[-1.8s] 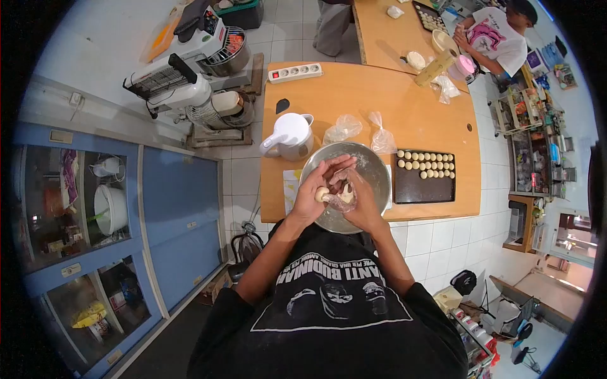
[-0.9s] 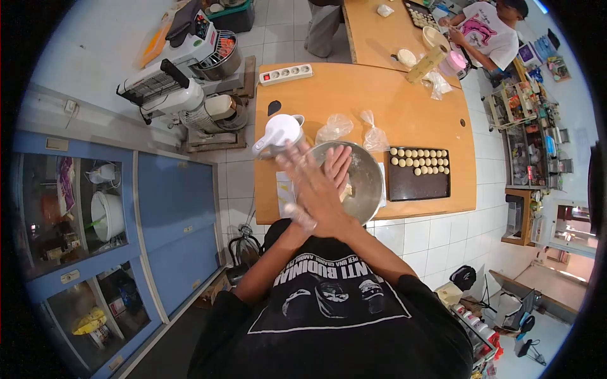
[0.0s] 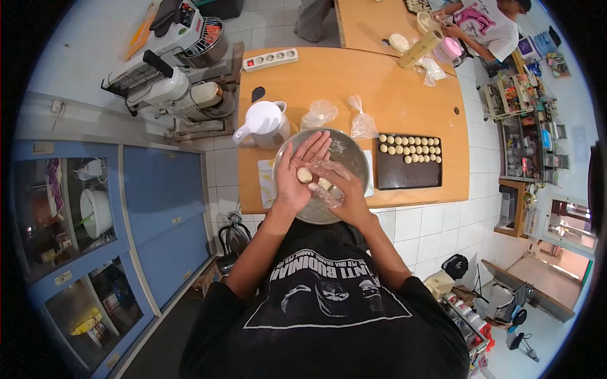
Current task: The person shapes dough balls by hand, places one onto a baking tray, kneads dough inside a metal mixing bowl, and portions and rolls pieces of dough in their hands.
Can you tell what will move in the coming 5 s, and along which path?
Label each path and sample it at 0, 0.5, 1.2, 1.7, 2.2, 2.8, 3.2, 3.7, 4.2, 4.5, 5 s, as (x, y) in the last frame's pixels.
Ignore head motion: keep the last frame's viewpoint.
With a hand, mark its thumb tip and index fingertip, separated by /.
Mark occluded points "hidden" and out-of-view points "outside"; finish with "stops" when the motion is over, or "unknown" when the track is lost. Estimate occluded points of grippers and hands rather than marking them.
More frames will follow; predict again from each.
small round dough ball: (304, 175) (371, 159) (414, 175) (410, 175) (403, 158) stops
left hand: (288, 140)/(320, 132) (360, 151)/(369, 147) (412, 172)/(410, 169) (410, 178)/(407, 175) (401, 160)/(397, 161) (397, 164)/(393, 162) (393, 168)/(389, 168) (409, 178)/(408, 178) (336, 155)/(337, 151) (308, 176)/(304, 163) (321, 195)/(321, 168)
right hand: (315, 188)/(315, 169) (375, 168)/(374, 150) (417, 182)/(419, 167) (412, 182)/(414, 172) (403, 165)/(407, 156) (403, 167)/(406, 156) (405, 166)/(411, 158) (412, 170)/(415, 162) (393, 152)/(392, 143) (336, 189)/(329, 170) (330, 184)/(328, 172)

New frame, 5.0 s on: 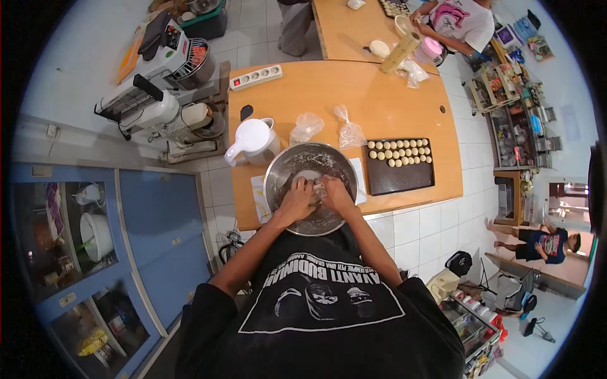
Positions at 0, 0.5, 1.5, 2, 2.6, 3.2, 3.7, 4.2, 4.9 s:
left hand: (314, 206)/(312, 180) (314, 199)/(312, 182) (311, 198)/(314, 179) (309, 203)/(313, 177) (311, 202)/(318, 188) (314, 198)/(321, 185) (315, 199)/(320, 184) (309, 195)/(314, 187) (311, 194)/(314, 184)
right hand: (322, 194)/(319, 182) (325, 201)/(320, 189) (322, 197)/(321, 186) (319, 211)/(317, 196) (319, 199)/(318, 189) (323, 204)/(323, 186) (318, 199)/(321, 185) (319, 203)/(320, 188) (316, 198)/(318, 187)

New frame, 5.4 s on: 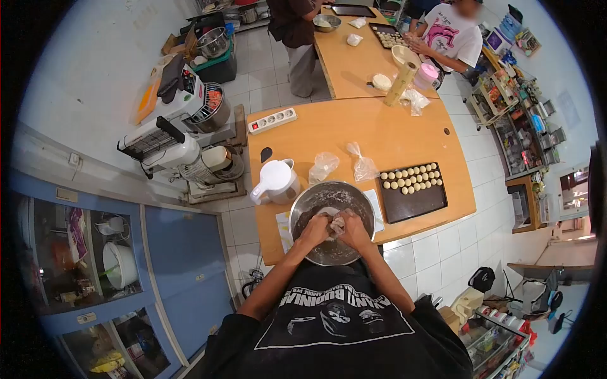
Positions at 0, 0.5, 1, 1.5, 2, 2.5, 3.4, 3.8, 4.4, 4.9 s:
small piece of dough: hidden hidden (332, 224) (332, 223) (328, 225) (324, 227) (316, 222) (318, 222) (321, 222) (325, 221)
left hand: (333, 227)/(335, 219) (334, 229)/(335, 220) (333, 225)/(337, 217) (327, 236)/(332, 219) (307, 194)/(323, 194) (323, 199)/(342, 204) (309, 195)/(328, 195) (300, 192)/(323, 185) (301, 187)/(308, 162) (294, 199)/(309, 156)
right hand: (338, 226)/(338, 214) (340, 230)/(337, 218) (338, 233)/(334, 220) (335, 229)/(334, 218) (313, 231)/(316, 218) (328, 231)/(325, 219) (325, 217)/(327, 196) (298, 229)/(303, 190) (315, 207)/(324, 173) (329, 203)/(328, 174)

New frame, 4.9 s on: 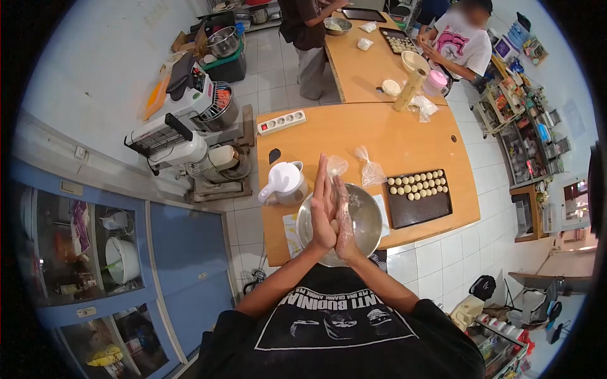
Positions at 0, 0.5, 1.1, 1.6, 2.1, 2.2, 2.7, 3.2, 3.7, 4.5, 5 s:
small piece of dough: (335, 226) (338, 230) (336, 227) (339, 226) (339, 225) (338, 225) (338, 224) (336, 224) (330, 223) (321, 222) (327, 232)
left hand: (306, 202)/(321, 159) (318, 226)/(331, 168) (315, 208)/(323, 165) (320, 211)/(321, 166) unknown

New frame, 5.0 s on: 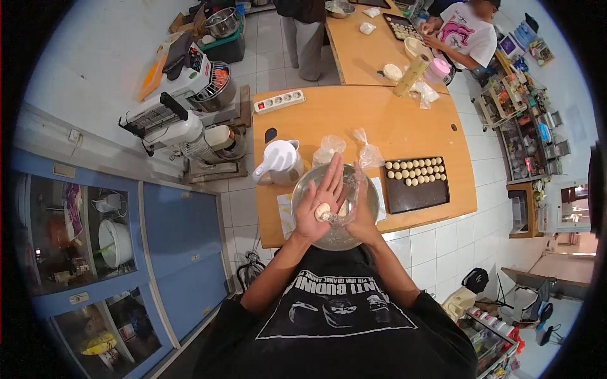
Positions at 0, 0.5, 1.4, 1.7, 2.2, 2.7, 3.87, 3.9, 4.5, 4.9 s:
small piece of dough: (322, 211) (315, 197) (334, 204) (332, 205) (329, 206) (332, 212) (333, 213) (333, 213) (340, 202) (341, 207)
left hand: (307, 179)/(337, 157) (294, 169)/(319, 150) (322, 178)/(346, 157) (321, 175)/(341, 160) (314, 177)/(339, 159) (300, 190)/(331, 166) (298, 195)/(333, 179) (299, 195)/(333, 179) (342, 209)/(338, 200) (341, 212)/(334, 204)
right hand: (322, 217)/(358, 165) (316, 205)/(346, 160) (326, 209)/(360, 168) (332, 207)/(354, 172) (328, 207)/(348, 171) (330, 208)/(345, 171) (342, 223)/(334, 209) (342, 223)/(334, 209) (350, 205)/(345, 192) (350, 221)/(339, 198)

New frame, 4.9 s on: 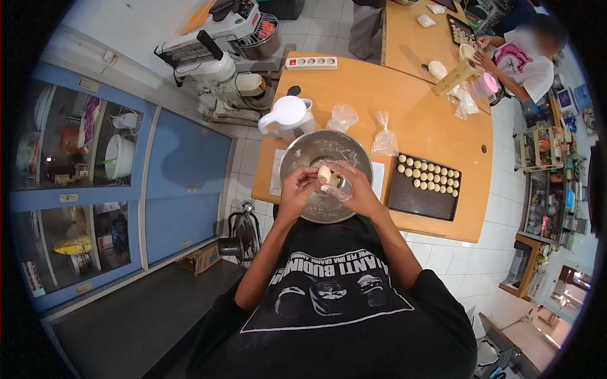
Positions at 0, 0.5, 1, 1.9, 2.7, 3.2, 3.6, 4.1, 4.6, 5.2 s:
small piece of dough: (324, 174) (329, 176) (328, 175) (323, 181) (318, 184) (318, 182) (318, 181) (309, 188) hidden hidden
left hand: (323, 180)/(320, 170) (327, 184)/(326, 168) (323, 181)/(320, 171) (316, 187)/(313, 180) (314, 188)/(312, 179) (317, 185)/(317, 179) (292, 171)/(307, 166) (288, 158)/(318, 154) (293, 156)/(311, 137) (288, 156)/(314, 140)
right hand: (328, 192)/(324, 164) (340, 193)/(336, 170) (336, 182)/(335, 168) (323, 188)/(322, 175) (321, 185)/(321, 175) (332, 171)/(326, 164) (326, 185)/(323, 173) (322, 178)/(320, 156) (293, 193)/(297, 154) (296, 183)/(298, 149)

